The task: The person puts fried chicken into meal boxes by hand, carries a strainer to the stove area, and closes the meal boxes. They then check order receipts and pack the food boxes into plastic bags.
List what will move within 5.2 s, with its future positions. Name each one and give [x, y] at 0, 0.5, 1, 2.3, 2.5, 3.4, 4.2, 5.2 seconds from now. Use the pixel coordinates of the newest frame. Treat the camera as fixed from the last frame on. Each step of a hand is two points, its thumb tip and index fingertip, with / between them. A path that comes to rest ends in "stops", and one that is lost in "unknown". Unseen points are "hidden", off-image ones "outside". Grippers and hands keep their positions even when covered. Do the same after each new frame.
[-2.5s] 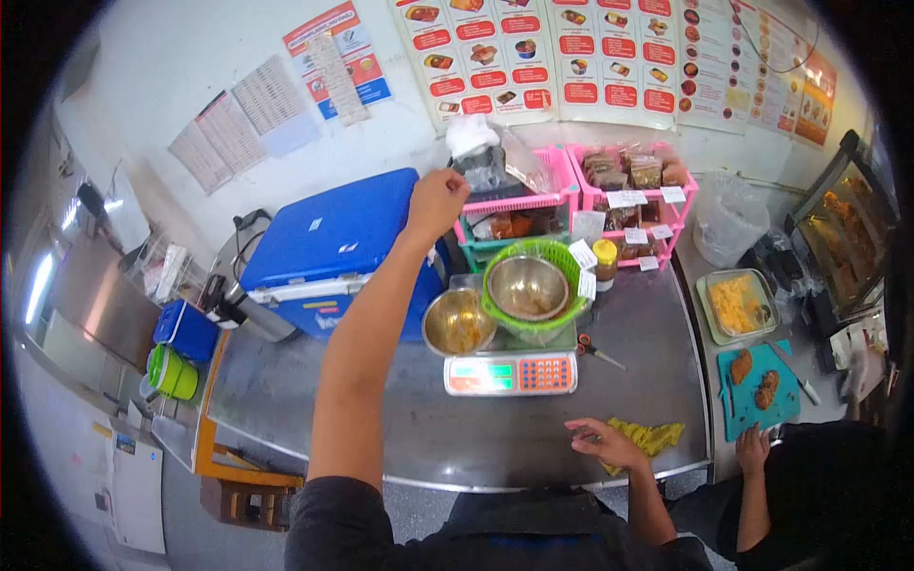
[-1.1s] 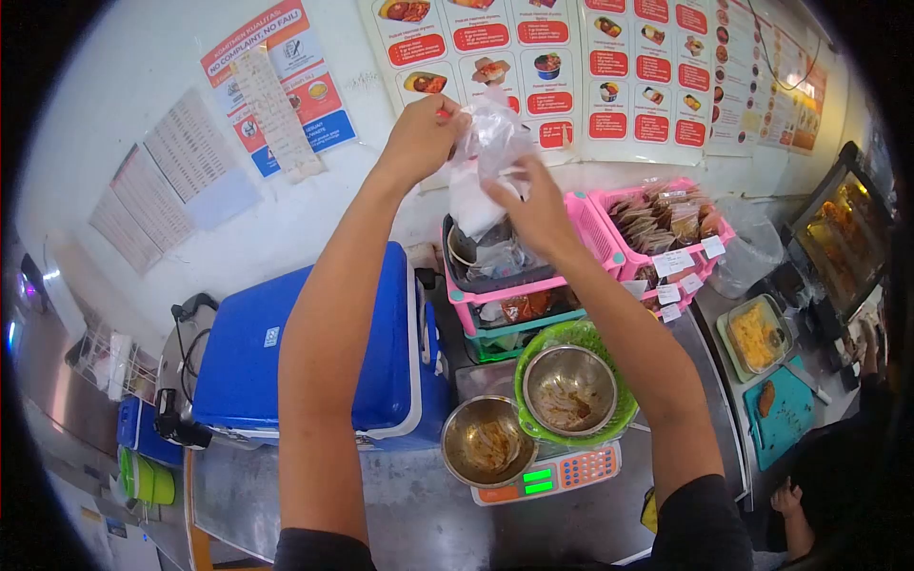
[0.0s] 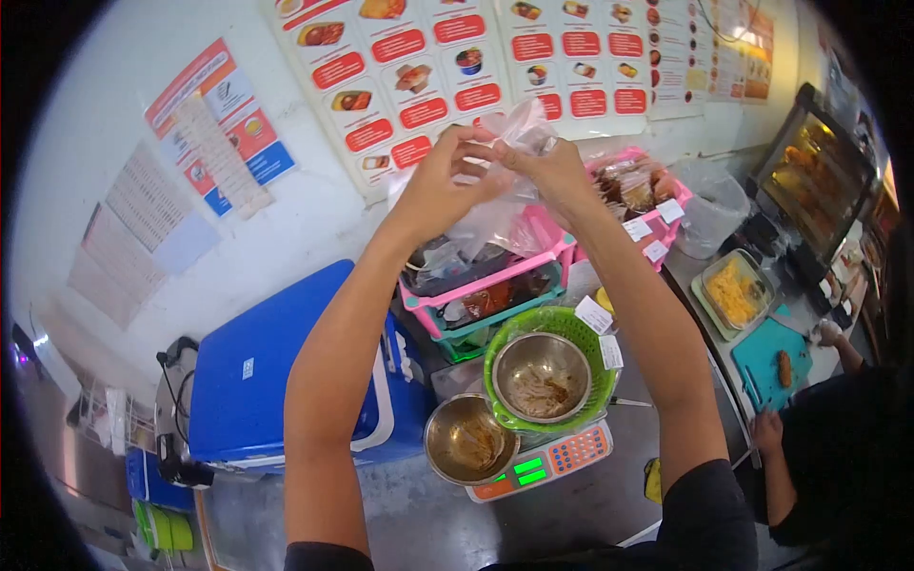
clear plastic glove packet: [493, 200] [600, 212] [546, 208] hidden hidden hidden hidden hidden
left hand: [503, 175]/[493, 164] [612, 173]/[602, 169] [513, 174]/[504, 155] unknown
right hand: [492, 151]/[501, 146] [645, 171]/[641, 185] [764, 250]/[759, 233] unknown

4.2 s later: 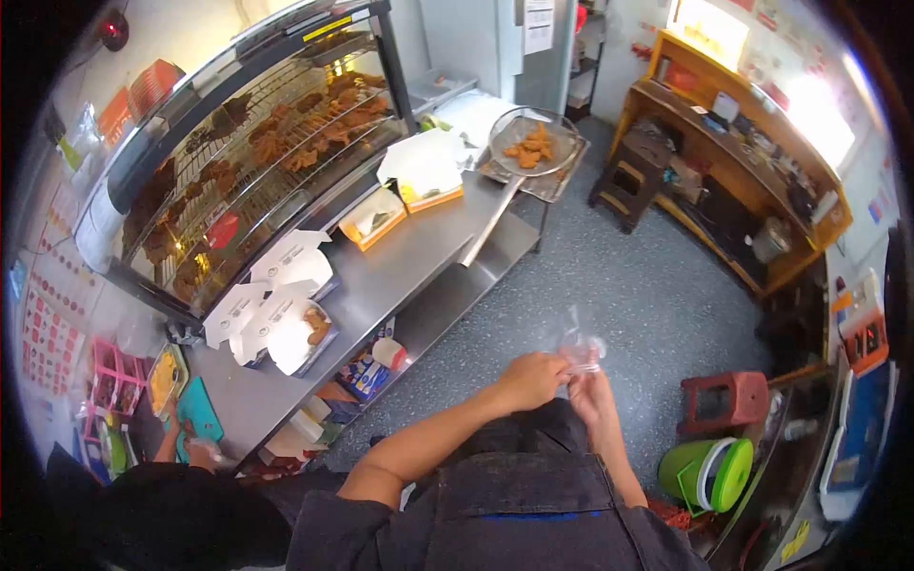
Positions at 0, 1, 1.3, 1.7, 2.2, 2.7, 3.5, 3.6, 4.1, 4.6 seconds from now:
fried chicken piece: hidden [538, 171] [538, 162] [530, 149] [478, 165] [243, 358] [313, 317] stops
left hand: [567, 380]/[561, 376] [476, 192]/[472, 194] [399, 247]/[398, 251] [397, 263]/[388, 275] [399, 261]/[390, 268] [381, 392]/[378, 400] [390, 475]/[397, 479] [368, 471]/[371, 473] [447, 391]/[448, 394] [481, 386]/[480, 389]
right hand: [598, 347]/[579, 352] [536, 139]/[534, 137] [531, 124]/[529, 124] [521, 94]/[508, 99] [460, 131]/[453, 136] [214, 341]/[218, 351] [251, 324]/[241, 329] [318, 264]/[299, 264] [552, 161]/[544, 159] [544, 148]/[539, 138]

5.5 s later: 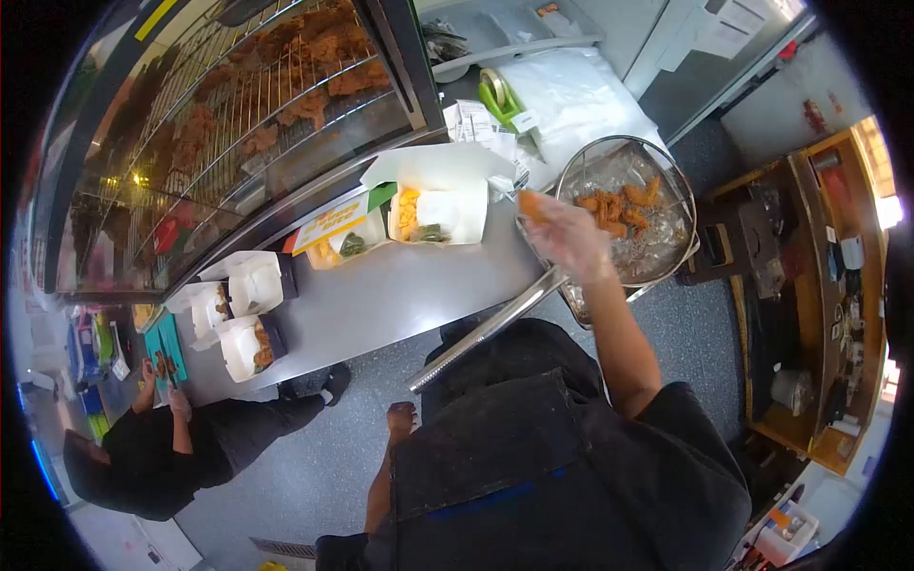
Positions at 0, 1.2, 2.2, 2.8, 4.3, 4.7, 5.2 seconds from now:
small fried chicken piece: [531, 206] [404, 222] [405, 212] [467, 196] stops
small fried chicken piece: [611, 226] [563, 202] [472, 209] stops
left hand: [412, 405]/[413, 405] [420, 402]/[418, 399] [410, 424]/[413, 424] [412, 405]/[411, 406] [431, 427]/[428, 427] [415, 407]/[417, 408] [406, 415]/[407, 413]
right hand: [554, 208]/[535, 196] [566, 208]/[566, 196] [405, 214]/[411, 201] [576, 224]/[581, 214] [667, 220]/[649, 203] [649, 209]/[620, 200] [477, 209]/[460, 200]

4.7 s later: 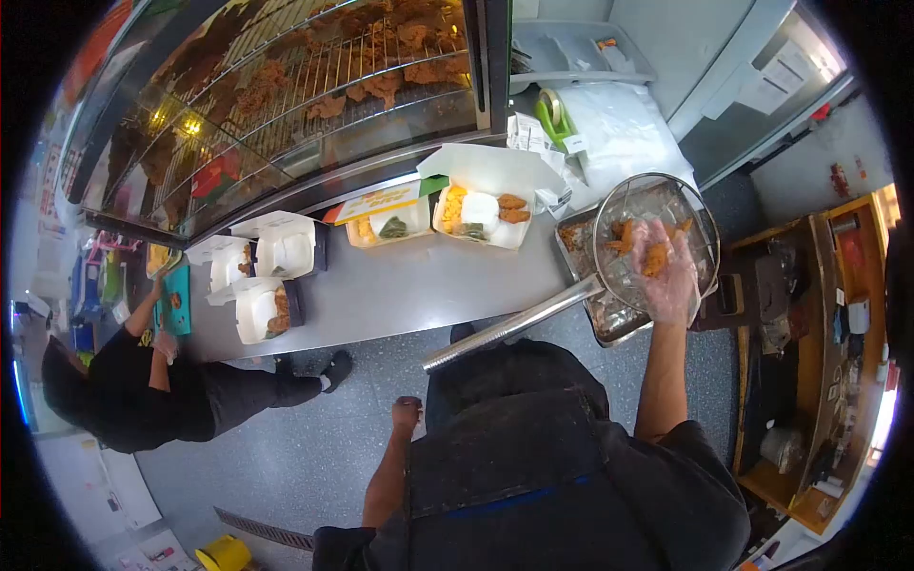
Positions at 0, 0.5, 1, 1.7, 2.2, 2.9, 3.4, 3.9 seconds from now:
fried chicken wing: hidden [656, 222] [656, 222] [670, 241] [606, 227] [498, 221] stops
left hand: [419, 403]/[421, 403] [409, 409]/[410, 408] [396, 407]/[397, 404] [418, 378]/[421, 375] [425, 405]/[424, 401] [414, 408]/[414, 405] [418, 397]/[418, 395] [426, 409]/[424, 406]
right hand: [682, 236]/[657, 226] [531, 209]/[515, 199] [478, 207]/[460, 201] [677, 246]/[684, 234] [600, 233]/[600, 232] [647, 246]/[652, 230] [637, 244]/[652, 241] [548, 215]/[552, 202]

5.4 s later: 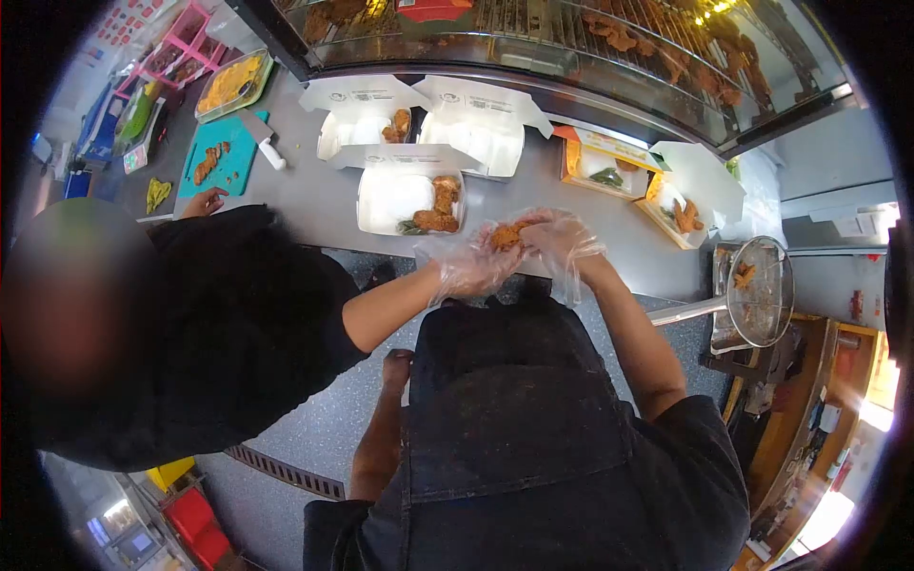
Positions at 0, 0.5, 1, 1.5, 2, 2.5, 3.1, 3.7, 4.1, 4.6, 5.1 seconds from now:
large fried chicken piece: [507, 236] [589, 218] [620, 215] [618, 219] [662, 207] [704, 231] [701, 218] [637, 260] [628, 164] [630, 175] [630, 175]
left hand: [409, 354]/[410, 354] [459, 296]/[455, 292] [437, 316]/[433, 313] [416, 329]/[415, 327] [479, 277]/[471, 260] [692, 235]/[676, 197] [682, 212]/[662, 185] [441, 257]/[439, 247] [443, 298]/[437, 287] [438, 314]/[435, 304] [527, 287]/[518, 280]
right hand: [522, 234]/[520, 225] [626, 215]/[626, 181] [701, 232]/[664, 166] [638, 280]/[684, 181] [650, 260]/[731, 205] [709, 280]/[764, 207] [716, 265]/[763, 183] [653, 239]/[644, 222] [637, 174]/[633, 165] [678, 215]/[682, 189] [753, 284]/[755, 284]

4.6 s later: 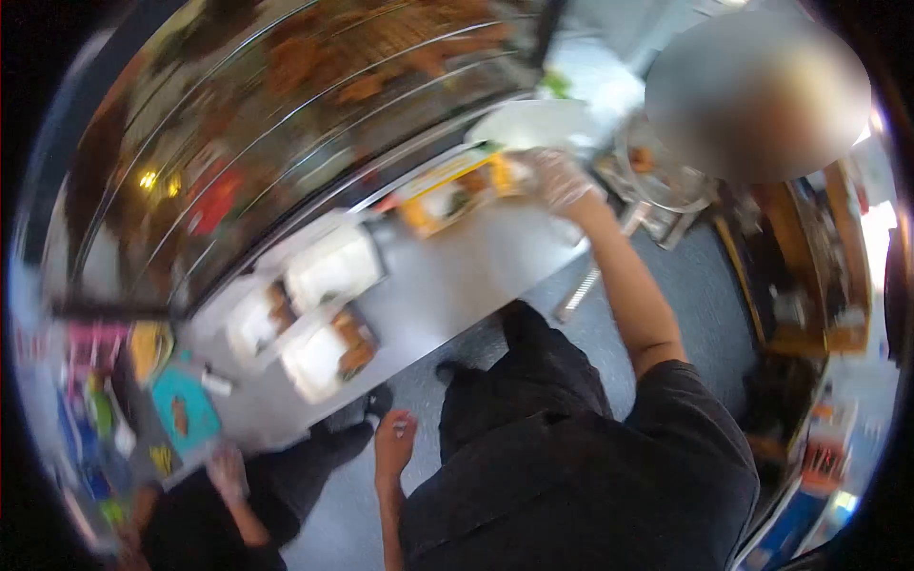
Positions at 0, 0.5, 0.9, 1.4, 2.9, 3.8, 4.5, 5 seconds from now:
long-handled wire strainer: [660, 168] [660, 168] [660, 168] [660, 168] [660, 168] [660, 168] [668, 156] [686, 211]
foil-lined metal tray: [657, 188] [657, 188] [657, 188] [657, 188] [657, 188] [657, 188] [658, 177] [665, 240]
fried chicken wing: [548, 170] [548, 170] [548, 170] [548, 170] [548, 170] [564, 175] [581, 168] [581, 168]
fried chicken piece: hidden [661, 165] [674, 151] [521, 202] [473, 186] stops
fried chicken wing: [641, 160] [641, 160] [641, 160] [641, 160] [585, 178] [464, 186] stops
left hand: [413, 422]/[406, 415] [458, 353]/[448, 352] [486, 399]/[485, 398] [529, 415]/[524, 414] [524, 412]/[516, 411] [503, 415]/[499, 415] [631, 274]/[609, 263] [634, 373]/[621, 364]
right hand: [529, 189]/[515, 163] [653, 161]/[655, 158] [677, 149]/[671, 145] [528, 198]/[516, 190] [595, 171]/[581, 172] [570, 173]/[569, 170] [671, 234]/[657, 238] [679, 312]/[667, 309]

